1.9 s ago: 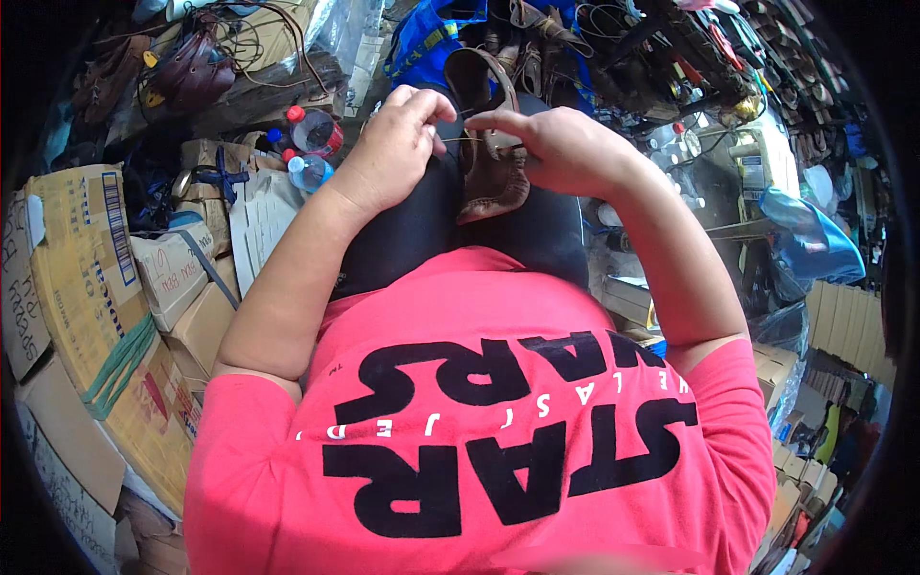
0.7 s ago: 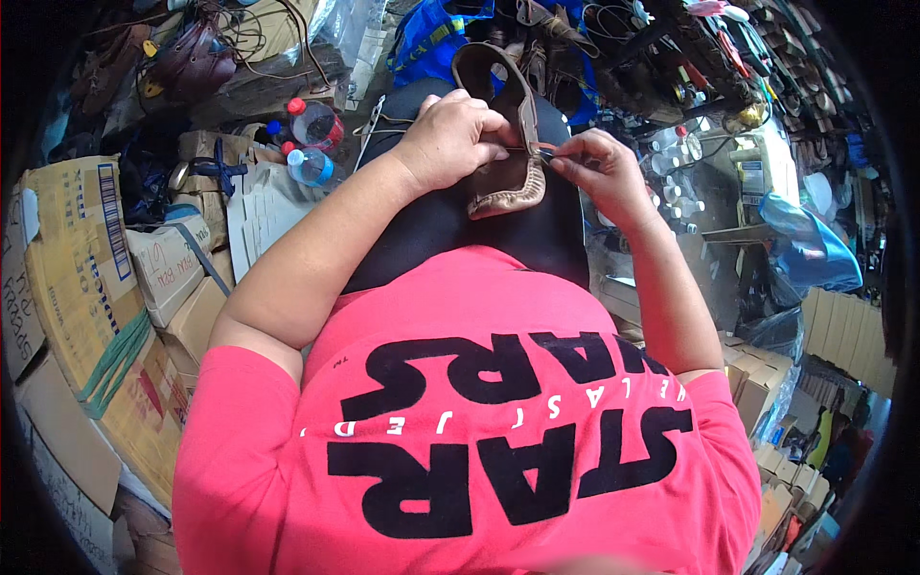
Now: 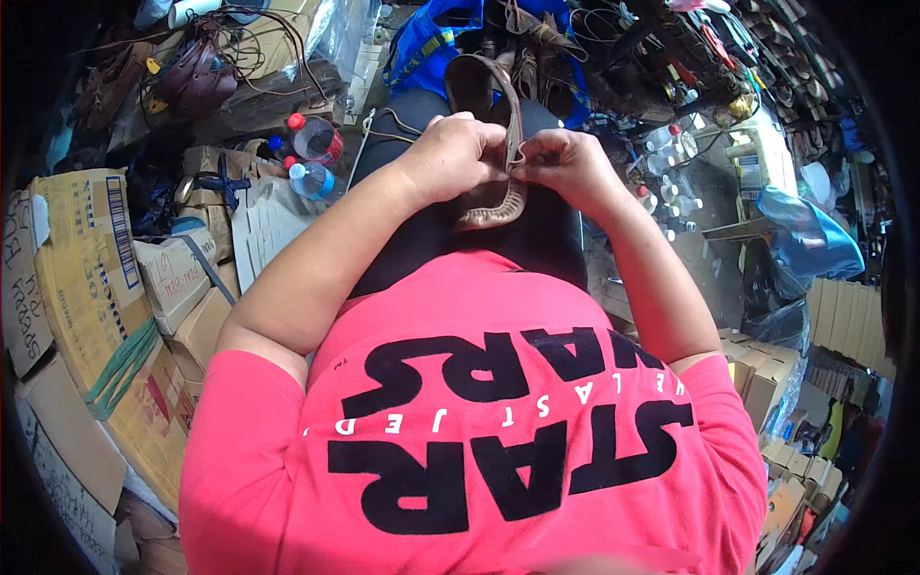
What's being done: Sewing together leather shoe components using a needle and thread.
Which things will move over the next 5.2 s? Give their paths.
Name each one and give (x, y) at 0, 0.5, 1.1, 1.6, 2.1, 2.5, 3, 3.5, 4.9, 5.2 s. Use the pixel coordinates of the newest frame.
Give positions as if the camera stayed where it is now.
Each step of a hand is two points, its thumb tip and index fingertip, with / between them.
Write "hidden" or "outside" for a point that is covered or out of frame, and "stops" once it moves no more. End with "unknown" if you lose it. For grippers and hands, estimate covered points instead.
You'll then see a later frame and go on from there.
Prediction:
brown leather moccasin shoe: (499, 152) (496, 148) (504, 152) (497, 151) (496, 152) (492, 152) (512, 140) (513, 98) (516, 180) (513, 181)
tan thread with needles: (516, 155) (503, 160) (511, 164) (491, 163) (490, 162) (488, 164) (466, 145) hidden (639, 155) (545, 138)
left hand: (493, 172)/(504, 155) (472, 171)/(484, 163) (469, 177)/(482, 172) (342, 169)/(354, 161) (391, 191)/(380, 170) (236, 204)/(220, 220) (433, 133)/(492, 89) (518, 52)/(509, 33) (513, 136)/(512, 132) (509, 136)/(508, 132)
right hand: (520, 173)/(524, 164) (528, 175)/(523, 170) (539, 179)/(530, 175) (609, 186)/(603, 182) (602, 154)/(598, 165) (655, 189)/(662, 201) (667, 185)/(658, 186) (591, 146)/(605, 131) (779, 186)/(784, 155) (564, 161)/(555, 142)

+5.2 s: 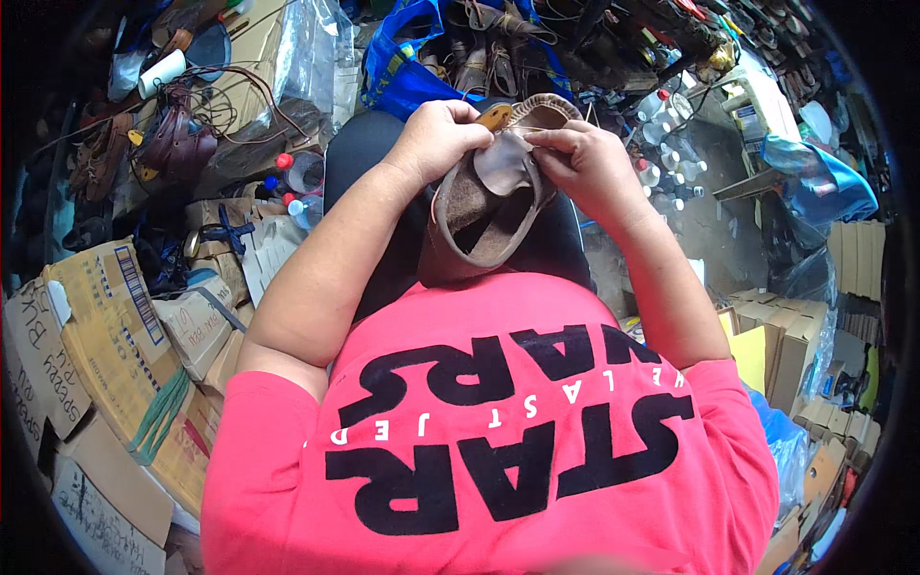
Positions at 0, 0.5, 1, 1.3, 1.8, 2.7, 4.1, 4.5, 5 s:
brown leather moccasin shoe: (496, 184) (493, 185) (490, 186) (491, 187) (495, 192) (497, 189) (528, 190) (475, 157) (499, 156)
tan thread with needles: (520, 134) (512, 138) (505, 136) (501, 132) (514, 139) (520, 140) (554, 139) (444, 215) (537, 157)
left hand: (485, 139)/(484, 134) (486, 139)/(484, 136) (478, 138)/(483, 132) (488, 144)/(491, 130) (500, 149)/(503, 135) (504, 150)/(503, 132) (520, 143)/(529, 122) (487, 115)/(511, 121) (533, 146)/(540, 123)
right hand: (541, 154)/(529, 137) (532, 150)/(521, 138) (523, 149)/(519, 133) (524, 154)/(506, 125) (544, 154)/(521, 146) (543, 146)/(530, 144) (555, 129)/(559, 126) (612, 131)/(608, 118) (555, 163)/(552, 159)

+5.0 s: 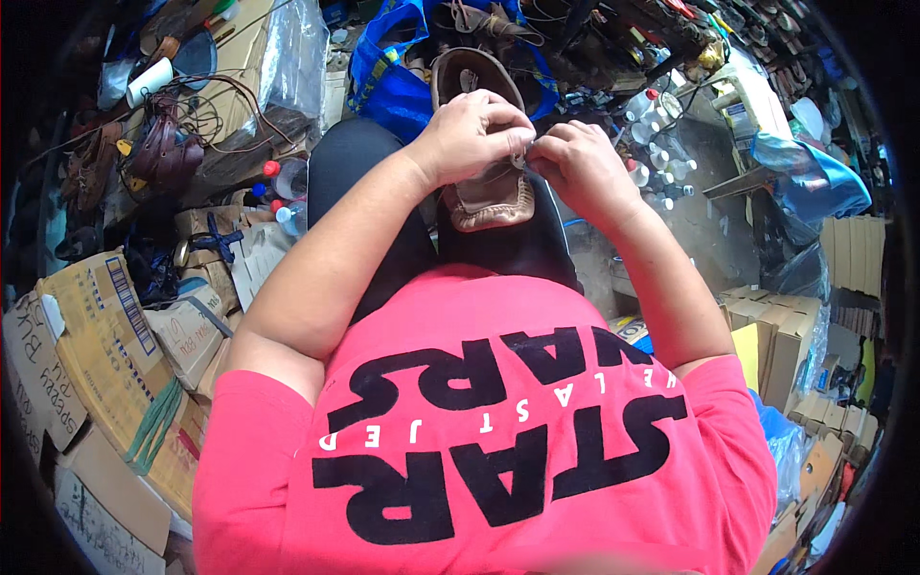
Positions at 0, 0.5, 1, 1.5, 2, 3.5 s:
brown leather moccasin shoe: (484, 161) (487, 161) (453, 172) (450, 174) (456, 173) (463, 153)
tan thread with needles: (523, 161) (529, 157) (572, 159) (569, 182) (522, 188) (611, 177)
left hand: (519, 150)/(525, 127) (520, 154)/(499, 132) (468, 164)/(468, 152) (472, 169)/(469, 157) (482, 143)/(458, 140) (481, 166)/(479, 125)
right hand: (541, 167)/(538, 162) (554, 173)/(546, 169) (711, 158)/(697, 155) (667, 220)/(677, 229) (565, 163)/(564, 140) (757, 192)/(752, 189)

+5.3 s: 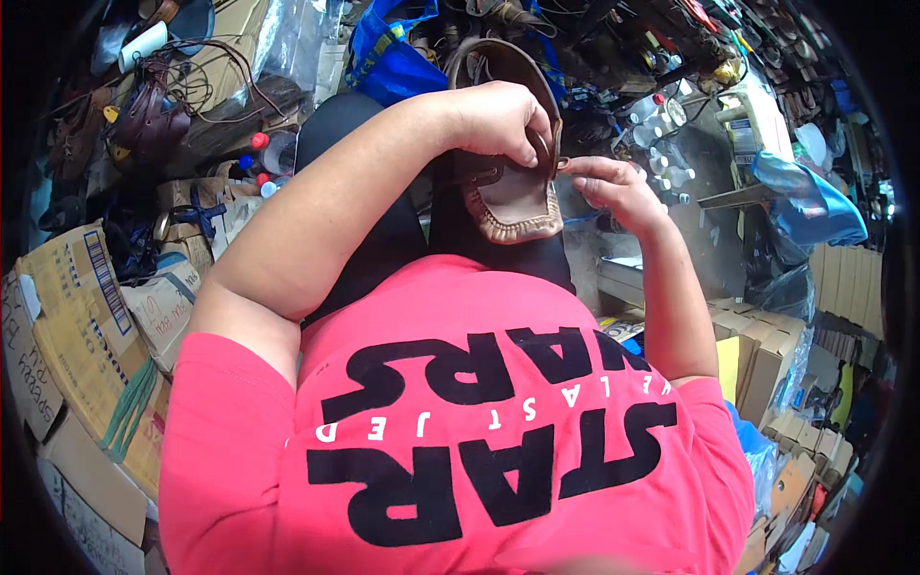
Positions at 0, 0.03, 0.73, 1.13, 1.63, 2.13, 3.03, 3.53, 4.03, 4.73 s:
brown leather moccasin shoe: (510, 161) (510, 161) (513, 171) (516, 167) (517, 174) (519, 175) (519, 182) (510, 175) (511, 162) (496, 161)
tan thread with needles: (561, 164) (560, 164) (562, 179) (566, 179) (559, 189) (562, 190) (559, 192) (555, 181) (561, 174) (538, 177)
left hand: (525, 164)/(541, 152) (524, 164)/(541, 153) (523, 170)/(548, 157) (531, 167)/(550, 156) (520, 187)/(535, 183) (524, 189)/(539, 184) (530, 191)/(545, 187) (532, 169)/(546, 160) (534, 162)/(543, 149) (519, 165)/(533, 149)
right hand: (573, 185)/(556, 169) (572, 185)/(555, 170) (579, 200)/(563, 183) (589, 193)/(564, 178) (571, 200)/(556, 188) (577, 196)/(566, 187) (569, 197)/(563, 193) (562, 189)/(558, 186) (571, 176)/(562, 168) (548, 179)/(541, 171)

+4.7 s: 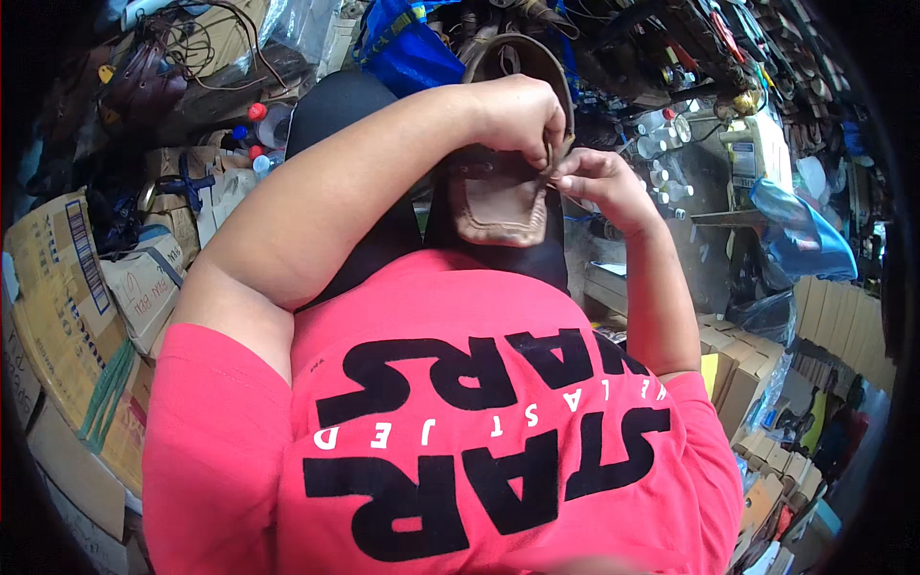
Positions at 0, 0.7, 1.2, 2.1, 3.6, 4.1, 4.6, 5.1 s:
brown leather moccasin shoe: (509, 158) (493, 149) (485, 156) (476, 148) (464, 132) (460, 136) (469, 136) (472, 136)
tan thread with needles: (549, 180) (521, 170) (482, 164) (471, 164) (404, 141) (261, 134) (470, 145) (483, 149)
left hand: (533, 166)/(549, 152) (494, 178)/(502, 151) (470, 168)/(476, 162) (447, 166)/(455, 163) (341, 140)/(344, 140) (43, 161)/(41, 174) (450, 151)/(460, 140) (466, 152)/(475, 141)
right hand: (559, 183)/(553, 175) (536, 176)/(540, 170) (496, 187)/(502, 118) (481, 181)/(482, 117) (494, 168)/(478, 96) (481, 169)/(464, 97) (514, 149)/(505, 111) (527, 149)/(513, 109)

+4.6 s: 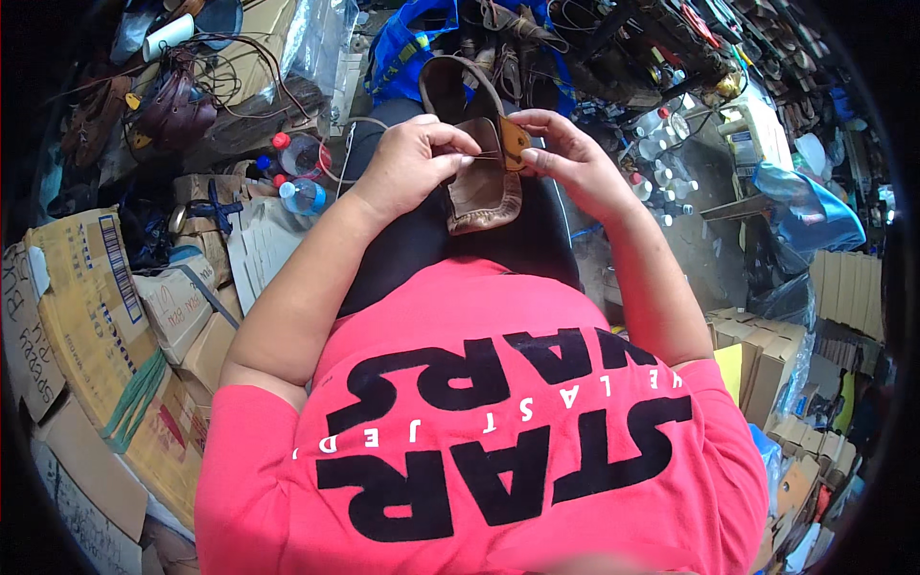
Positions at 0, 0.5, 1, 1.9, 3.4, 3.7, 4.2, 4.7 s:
brown leather moccasin shoe: (480, 147) (483, 148) (480, 152) (481, 147) (486, 151) (493, 151) (513, 167) (515, 170)
tan thread with needles: (482, 155) (493, 159) (498, 161) (497, 169) (519, 181) (549, 167) (564, 184) (567, 190)
left hand: (464, 162)/(473, 152) (478, 163)/(486, 153) (484, 138)/(481, 129) (485, 176)/(467, 157) (480, 182)/(486, 151) (526, 175)/(518, 151) (533, 169)/(540, 153) (536, 179)/(544, 167)
right hand: (521, 154)/(509, 122) (532, 153)/(516, 119) (518, 165)/(511, 153) (506, 160)/(507, 157) (541, 179)/(535, 171) (554, 181)/(544, 171) (570, 186)/(556, 175) (575, 188)/(565, 179)

